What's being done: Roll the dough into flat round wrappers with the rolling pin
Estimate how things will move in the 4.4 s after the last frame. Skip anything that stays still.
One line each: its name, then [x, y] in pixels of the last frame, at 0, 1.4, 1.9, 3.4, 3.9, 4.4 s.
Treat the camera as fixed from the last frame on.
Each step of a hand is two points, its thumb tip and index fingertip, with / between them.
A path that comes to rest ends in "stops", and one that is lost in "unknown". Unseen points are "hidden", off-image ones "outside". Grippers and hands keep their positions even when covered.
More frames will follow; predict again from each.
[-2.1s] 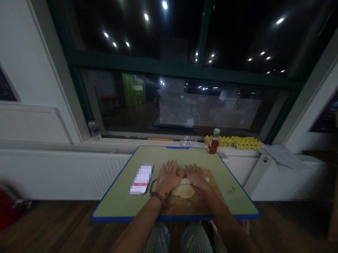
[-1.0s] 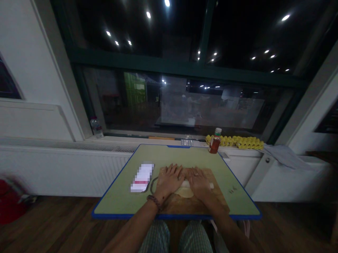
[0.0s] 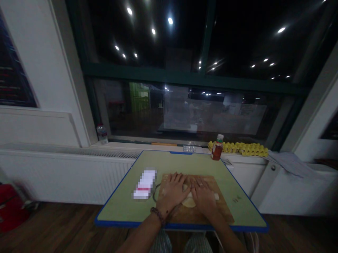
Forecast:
wooden rolling pin: [191, 195] [202, 173] [200, 174] [188, 187] [190, 193] [190, 192]
flat dough wrapper: [189, 200] [186, 195] [186, 190] stops
left hand: [189, 185]/[187, 177] [185, 195]/[187, 185] [186, 182]/[186, 182] [179, 177]/[177, 171] [178, 186]/[180, 176] [178, 186]/[179, 177]
right hand: [194, 187]/[190, 179] [205, 179]/[206, 179] [205, 180]/[205, 179] unknown

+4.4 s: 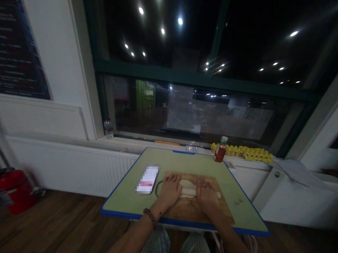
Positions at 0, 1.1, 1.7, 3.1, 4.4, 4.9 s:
wooden rolling pin: [191, 192] [190, 193] [189, 182] stops
left hand: [180, 185]/[181, 176] [179, 182]/[181, 175] [181, 170]/[178, 163] [182, 172]/[179, 170] [182, 165]/[180, 164] [183, 172]/[182, 172]
right hand: [201, 190]/[196, 180] [197, 188]/[193, 180] [193, 171]/[193, 170] unknown

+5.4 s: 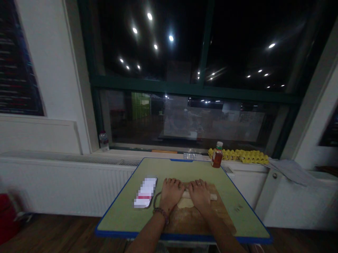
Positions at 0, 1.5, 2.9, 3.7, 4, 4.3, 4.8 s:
left hand: [181, 186]/[181, 187] [181, 181]/[179, 182] [181, 185]/[179, 186] [181, 186]/[180, 180] [181, 180]/[178, 175] [181, 181]/[178, 176] [181, 181]/[178, 178]
right hand: [192, 186]/[191, 185] [190, 179]/[190, 182] [192, 184]/[191, 185] [202, 188]/[200, 183] unknown

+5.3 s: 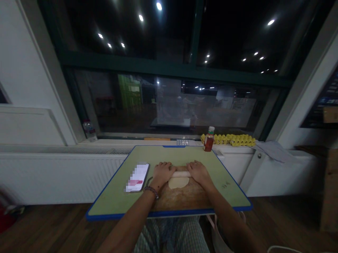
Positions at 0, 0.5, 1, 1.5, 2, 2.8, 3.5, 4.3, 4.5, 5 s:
wooden rolling pin: [181, 174] [178, 173] [195, 154] [193, 155] [191, 156] [188, 162] [182, 177] stops
left hand: [174, 168]/[172, 167] [164, 166]/[166, 161] [178, 175]/[178, 169] [178, 176]/[175, 180] [173, 169]/[174, 169] [184, 184]/[183, 173] [177, 168]/[174, 158] [175, 165]/[167, 155] [176, 170]/[171, 159] [176, 167]/[170, 158]
right hand: [190, 167]/[188, 167] [183, 175]/[185, 171] [199, 160]/[199, 162] [197, 161]/[197, 162] [195, 162]/[195, 160] [190, 165]/[193, 164] [184, 170]/[184, 173] [185, 167]/[185, 167] [189, 172]/[186, 168] [187, 169]/[186, 163]

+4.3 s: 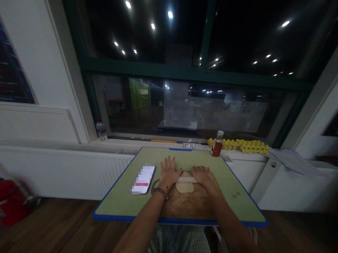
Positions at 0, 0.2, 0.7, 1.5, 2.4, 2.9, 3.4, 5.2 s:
wooden rolling pin: [187, 180] [188, 183] [188, 181] [187, 186] [186, 189] [186, 182] [188, 190] [188, 180]
left hand: [181, 169]/[174, 158] [182, 174]/[178, 163] [182, 172]/[176, 161] [180, 176]/[180, 168] [177, 180]/[179, 174] [179, 172]/[179, 164] [184, 183]/[185, 175] [181, 172]/[181, 166]
right hand: [192, 172]/[191, 172] [195, 178]/[192, 173] [194, 174]/[192, 167] [194, 182]/[194, 174] [193, 186]/[191, 179] [190, 173]/[187, 167] [193, 183]/[189, 175] [187, 175]/[188, 169]

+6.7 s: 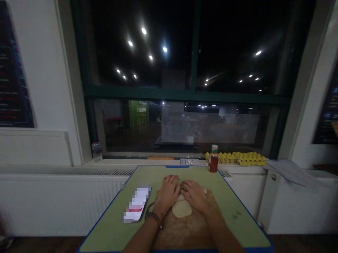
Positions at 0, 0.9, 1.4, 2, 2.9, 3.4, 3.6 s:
wooden rolling pin: [181, 197] [193, 176] [192, 178] [192, 177] [191, 176] [191, 176] [188, 180]
flat dough wrapper: [182, 206] [182, 206] [182, 207] [180, 198] [183, 203] stops
left hand: [178, 185]/[181, 182] [182, 198]/[186, 191] [182, 198]/[180, 197] [177, 190]/[177, 182] unknown
right hand: [185, 191]/[181, 186] [195, 181]/[196, 180] [194, 181]/[195, 181] [194, 182]/[194, 181] [194, 181]/[195, 180] [193, 182]/[194, 180] [191, 185]/[191, 184]

